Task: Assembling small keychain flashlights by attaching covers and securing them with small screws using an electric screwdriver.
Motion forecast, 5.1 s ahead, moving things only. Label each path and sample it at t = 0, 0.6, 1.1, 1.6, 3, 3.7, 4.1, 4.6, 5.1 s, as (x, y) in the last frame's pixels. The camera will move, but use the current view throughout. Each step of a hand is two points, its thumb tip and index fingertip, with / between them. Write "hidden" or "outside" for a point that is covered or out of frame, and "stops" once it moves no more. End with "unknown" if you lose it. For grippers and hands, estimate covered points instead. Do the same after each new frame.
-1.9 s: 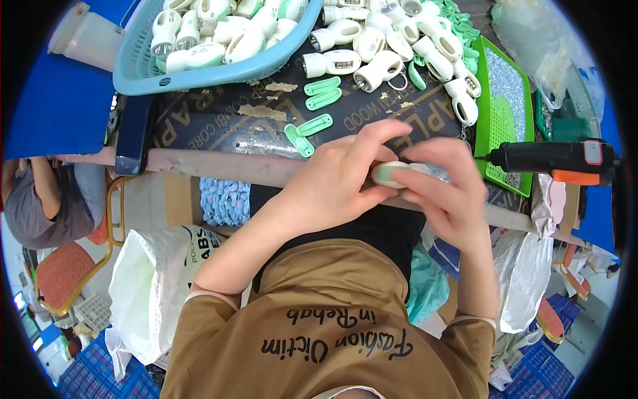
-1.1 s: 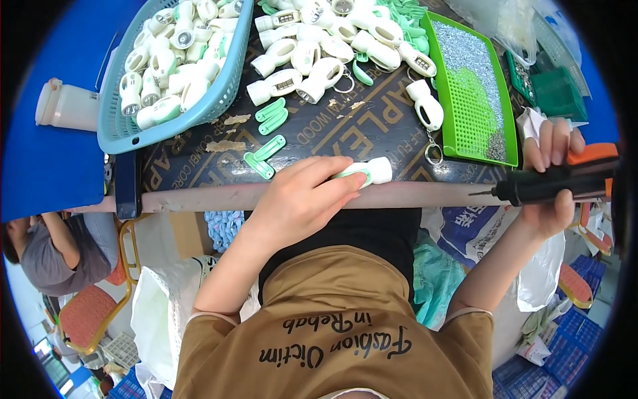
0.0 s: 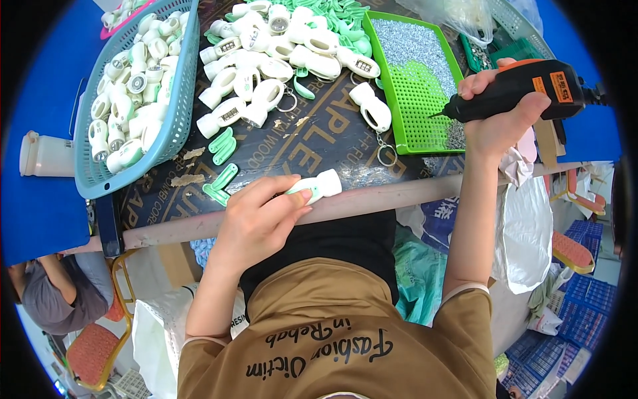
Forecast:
black and orange electric screwdriver: (518, 92) (530, 98) (332, 191) (330, 185) (363, 195) (495, 126) (478, 101) stops
white keychain flashlight: (314, 188) (319, 187) (320, 186) (322, 186) (322, 185) (107, 112) (196, 149) (239, 178) (244, 180)
left hand: (305, 208)/(306, 196) (309, 209)/(310, 196) (309, 207)/(315, 193) (311, 208)/(316, 193) (309, 206)/(314, 195) (85, 141)/(101, 99) (178, 162)/(216, 131) (223, 189)/(255, 162) (222, 184)/(266, 158)
right hand: (551, 105)/(495, 60) (585, 121)/(520, 56) (573, 278)/(400, 49) (552, 302)/(402, 75) (535, 280)/(397, 115) (502, 148)/(512, 98) (436, 219)/(459, 200) (368, 186)/(369, 179) (365, 184)/(366, 180)

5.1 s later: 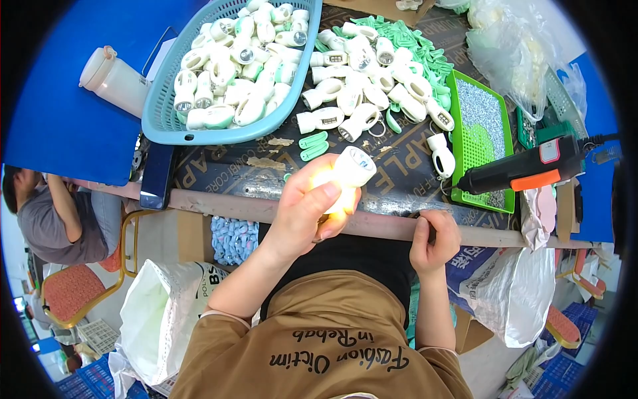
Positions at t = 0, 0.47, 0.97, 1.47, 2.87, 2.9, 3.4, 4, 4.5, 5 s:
white keychain flashlight: (344, 182) (352, 189) (191, 29) hidden hidden hidden hidden hidden hidden hidden
white keychain flashlight: (358, 122) (358, 122) (358, 122) (377, 130) (381, 204) (383, 205) (377, 208) (373, 206) (387, 209) (386, 207)
mint green battery cover: (393, 122) (393, 122) (393, 122) (393, 122) (415, 222) (416, 224) (372, 208) (370, 206) (381, 210) (380, 208)
left hand: (333, 177)/(361, 169) (342, 191)/(362, 175) (209, 34)/(195, 18) (223, 22)/outside (373, 218)/(378, 189) (374, 219)/(379, 190) (376, 222)/(377, 195) (374, 219)/(374, 195) (378, 224)/(382, 200) (373, 225)/(377, 214)
right hand: (420, 216)/(424, 213) (420, 216)/(423, 212) (404, 196)/(406, 191) (369, 156)/(378, 138) (432, 229)/(424, 212) (431, 233)/(424, 215) (396, 220)/(386, 207) (385, 227)/(379, 206) (514, 219)/(521, 206) (522, 200)/(530, 133)

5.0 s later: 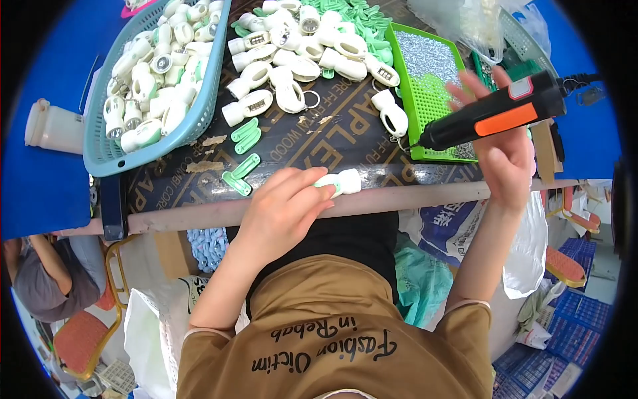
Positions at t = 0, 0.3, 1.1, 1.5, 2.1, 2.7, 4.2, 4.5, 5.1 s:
black and orange electric screwdriver: (495, 113) (540, 142) (530, 123) (527, 123) hidden hidden (435, 165) (463, 89) (489, 105)
white keychain flashlight: (336, 184) (334, 184) (334, 183) (335, 183) (339, 183) (342, 183) (342, 182) (339, 185) (361, 203)
mint green battery cover: (330, 186) (327, 186) (327, 185) (328, 183) (331, 183) (334, 185) (333, 181) (331, 186) (349, 208)
left hand: (329, 205)/(330, 192) (327, 205)/(327, 193) (327, 203)/(324, 190) (327, 203)/(325, 190) (329, 203)/(330, 189) (331, 203)/(332, 190) (332, 199)/(334, 189) (329, 203)/(329, 188) (355, 220)/(356, 179)
right hand: (493, 147)/(489, 72) (537, 151)/(544, 96) (556, 136)/(515, 91) (550, 129)/(511, 92) unknown

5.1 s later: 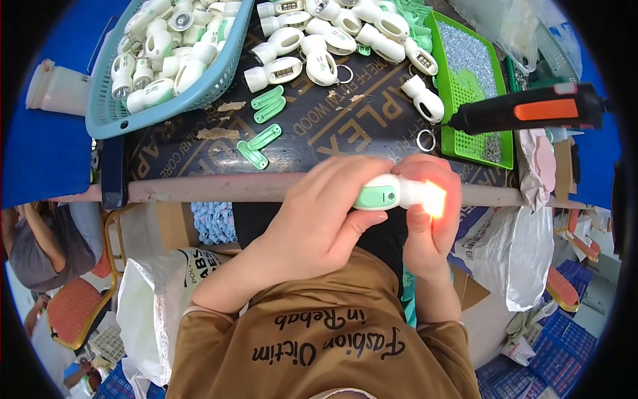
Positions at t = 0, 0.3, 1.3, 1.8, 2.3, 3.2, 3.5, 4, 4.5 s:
white keychain flashlight: (391, 193) (401, 196) (382, 200) (378, 212) (379, 213) (372, 211) stops
mint green battery cover: (378, 197) (390, 202) hidden hidden hidden hidden hidden hidden hidden
left hand: (380, 210)/(389, 165) (383, 210)/(392, 172) (378, 213)/(393, 196) (382, 232)/(402, 206) (383, 232)/(403, 205) (375, 228)/(398, 193) (372, 233)/(391, 205) (370, 231)/(392, 202) (368, 228)/(391, 200)
right hand: (413, 205)/(405, 169) (424, 205)/(408, 174) (416, 201)/(376, 162) (419, 226)/(392, 144) (400, 238)/(397, 143) (404, 231)/(393, 125) (403, 232)/(390, 127) (404, 230)/(388, 127) (385, 236)/(386, 135)

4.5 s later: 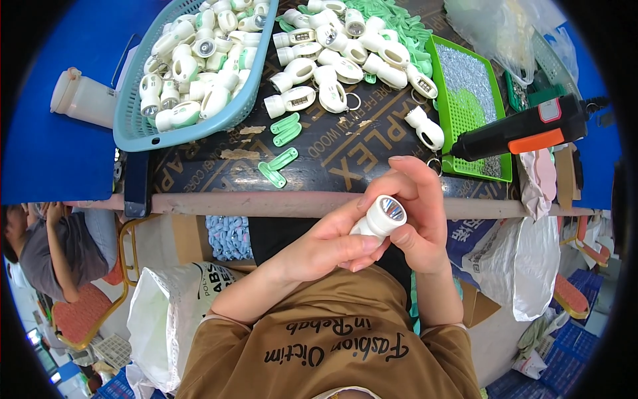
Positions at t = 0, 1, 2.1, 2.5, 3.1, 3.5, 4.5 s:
black and orange electric screwdriver: (522, 130) (522, 130) (522, 130) (522, 130) (522, 130) (522, 130) (538, 178)
white keychain flashlight: (377, 223) (147, 106) stops
white keychain flashlight: (331, 90) (343, 124) (317, 174) (368, 180) (358, 186) (358, 188) (376, 188)
mint green battery cover: (287, 135) (287, 135) (376, 175) (393, 196) (355, 185) (356, 187) (370, 191)
left hand: (376, 239)/(396, 214) (348, 162)/(332, 116) (311, 194)/(311, 152) (359, 196)/(363, 166) (360, 201)/(358, 178) (358, 199)/(356, 177) (363, 209)/(368, 192)
right hand: (389, 244)/(390, 157) (351, 150)/(370, 121) (381, 179)/(372, 169) (404, 208)/(401, 199) (377, 201)/(366, 183) (376, 203)/(363, 185) (524, 203)/(545, 134)

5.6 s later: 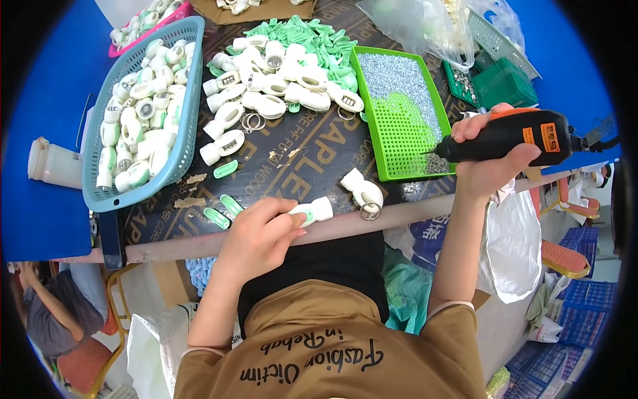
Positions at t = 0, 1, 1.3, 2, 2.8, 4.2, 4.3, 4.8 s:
black and orange electric screwdriver: (508, 138) (499, 132) (496, 133) (494, 125) (492, 125) (361, 195) (360, 197) (356, 203)
right hand: (541, 158)/(493, 103) (530, 146)/(482, 103) (531, 145)/(483, 103) (526, 130)/(481, 96) (529, 133)/(481, 98) (508, 263)/(381, 121) (508, 268)/(378, 127) (509, 274)/(370, 128)

